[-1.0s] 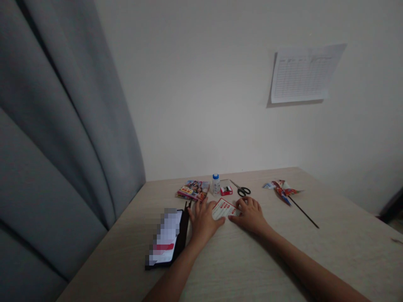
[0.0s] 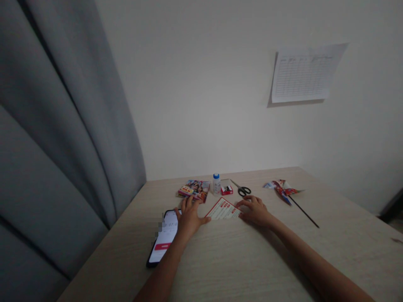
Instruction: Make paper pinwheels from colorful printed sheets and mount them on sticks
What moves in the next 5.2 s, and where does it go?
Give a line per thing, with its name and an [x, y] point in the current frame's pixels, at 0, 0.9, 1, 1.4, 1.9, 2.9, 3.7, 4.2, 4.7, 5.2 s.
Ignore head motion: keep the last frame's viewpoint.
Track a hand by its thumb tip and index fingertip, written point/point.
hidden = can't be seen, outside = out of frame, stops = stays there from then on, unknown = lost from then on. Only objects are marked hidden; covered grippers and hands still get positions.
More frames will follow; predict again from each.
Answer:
colorful printed square paper sheet: [224, 211] [223, 211] [223, 211] [224, 211] [225, 208] [224, 206] [225, 207] [225, 208] [225, 218] [227, 219]
left hand: [208, 219]/[202, 204] [198, 219]/[194, 205] [199, 219]/[194, 204] [198, 220]/[196, 202] [206, 215]/[209, 208] [208, 214]/[211, 211] [209, 212]/[211, 209] [209, 208]/[210, 211] [213, 225]/[212, 214] [215, 221]/[211, 216]
right hand: [241, 215]/[237, 206] [243, 215]/[236, 208] [245, 215]/[236, 208] [247, 215]/[238, 207] [247, 215]/[242, 206] [241, 211]/[237, 205] [243, 211]/[242, 209] [245, 213]/[243, 213] [244, 215]/[243, 217] [244, 216]/[239, 213]

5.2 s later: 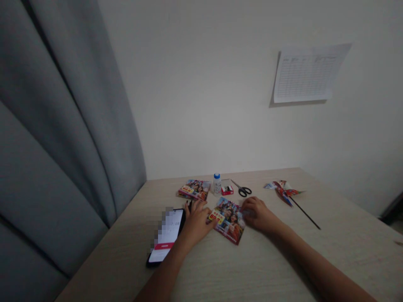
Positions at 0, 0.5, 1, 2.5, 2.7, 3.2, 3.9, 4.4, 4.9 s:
left hand: [216, 221]/[212, 216] [220, 219]/[224, 208] [227, 225]/[224, 208] [226, 217]/[226, 205] [229, 222]/[229, 208] [227, 225]/[223, 207] [222, 223]/[215, 205] [215, 218]/[217, 209] [220, 221]/[220, 211]
right hand: [245, 217]/[240, 213] [234, 221]/[224, 213] [231, 223]/[224, 208] [239, 213]/[231, 200] [234, 220]/[227, 206] [233, 222]/[229, 206] [237, 227]/[236, 204] [241, 215]/[239, 214] [240, 224]/[234, 218]

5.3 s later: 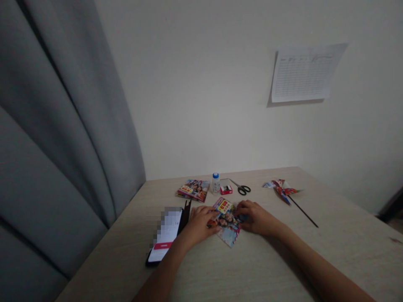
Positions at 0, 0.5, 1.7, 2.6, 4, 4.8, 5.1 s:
colorful printed square paper sheet: [225, 221] [225, 221] [225, 207] [224, 208] [224, 211] stops
left hand: [219, 231]/[220, 214] [219, 241]/[219, 216] [212, 213]/[213, 203] [214, 213]/[216, 211] [216, 213]/[215, 215] [216, 216]/[220, 207] [218, 216]/[220, 207]
right hand: [240, 228]/[233, 218] [241, 236]/[234, 218] [238, 211]/[235, 207] [238, 211]/[234, 207] [237, 213]/[235, 212] [236, 215]/[232, 213] [235, 215]/[232, 213]

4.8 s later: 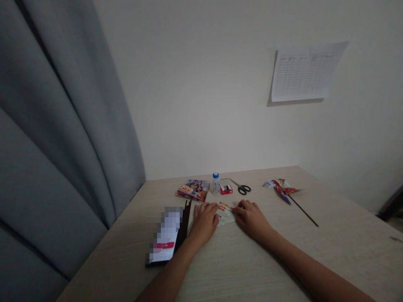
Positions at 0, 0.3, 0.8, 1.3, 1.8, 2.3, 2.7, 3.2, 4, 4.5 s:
left hand: [217, 216]/[220, 207] [218, 216]/[220, 207] [219, 216]/[223, 205] [222, 217]/[224, 205] [222, 216]/[224, 204] [223, 216]/[224, 204] stops
right hand: [236, 214]/[232, 212] [236, 214]/[233, 213] [236, 214]/[231, 213] [235, 216]/[233, 214] [234, 217]/[233, 215] [234, 218]/[233, 216] [234, 217]/[234, 215] [232, 216]/[235, 211] [244, 213]/[240, 202] [252, 214]/[242, 202]

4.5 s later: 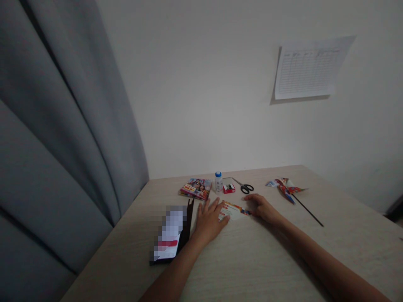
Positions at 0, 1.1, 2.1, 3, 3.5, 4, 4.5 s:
left hand: [228, 218]/[224, 202] [228, 215]/[226, 201] [221, 215]/[222, 201] [203, 216]/[205, 199] [202, 217]/[200, 198] [217, 215]/[221, 203] [224, 218]/[225, 209]
right hand: [255, 213]/[245, 201] [238, 217]/[239, 211] [235, 216]/[230, 204] [235, 216]/[230, 204] [235, 216]/[230, 204] [235, 216]/[230, 207] [234, 219]/[232, 210]

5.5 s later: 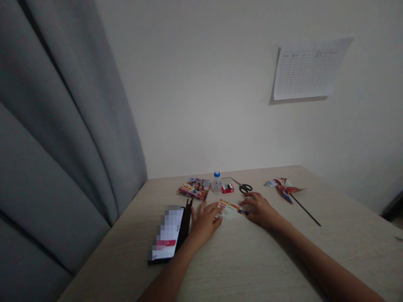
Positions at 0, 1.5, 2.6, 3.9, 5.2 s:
left hand: [221, 219]/[223, 209] [226, 219]/[222, 204] [215, 223]/[212, 207] [202, 230]/[199, 209] [214, 214]/[215, 213]
right hand: [249, 214]/[240, 206] [236, 217]/[231, 206] [242, 214]/[234, 205] [247, 211]/[237, 205] [249, 209]/[240, 204]

